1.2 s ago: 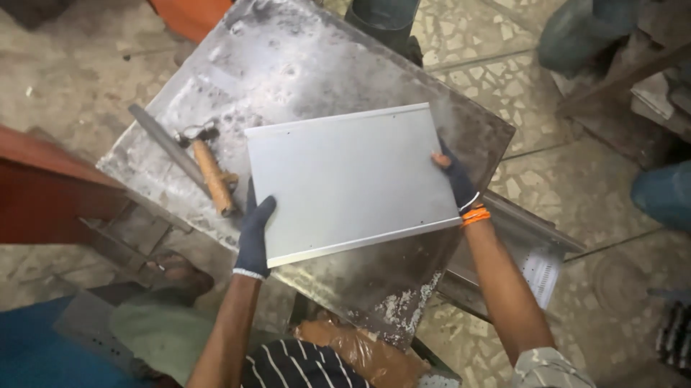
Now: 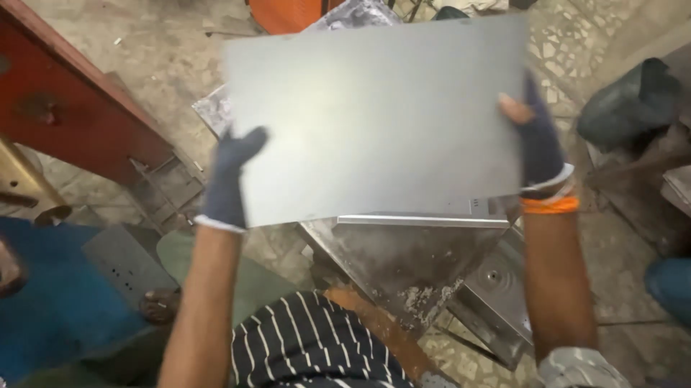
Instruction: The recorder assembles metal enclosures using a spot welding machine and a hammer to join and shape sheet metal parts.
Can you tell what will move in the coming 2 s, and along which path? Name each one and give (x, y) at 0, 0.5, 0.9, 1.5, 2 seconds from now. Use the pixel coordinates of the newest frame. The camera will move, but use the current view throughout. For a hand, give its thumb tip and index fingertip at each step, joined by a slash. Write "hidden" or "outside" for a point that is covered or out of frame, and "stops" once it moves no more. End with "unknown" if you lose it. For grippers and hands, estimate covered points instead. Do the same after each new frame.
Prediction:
grey sheet metal cover with vents: (376, 121) (167, 98) (133, 153) (204, 159) (278, 121)
metal enclosure base with circular embossing: (423, 213) (435, 167) (500, 140) (496, 155) (496, 155)
wooden-handled hammer and metal file: (318, 166) (318, 166) (318, 166) (305, 128) (265, 101)
left hand: (265, 137)/(260, 98) (122, 227)/(71, 185) (158, 222)/(15, 210) (210, 234)/(209, 211) (249, 163)/(250, 161)
right hand: (502, 101)/(498, 66) (381, 215)/(407, 205) (420, 137)/(446, 127) (326, 124)/(337, 122) (358, 103)/(369, 96)

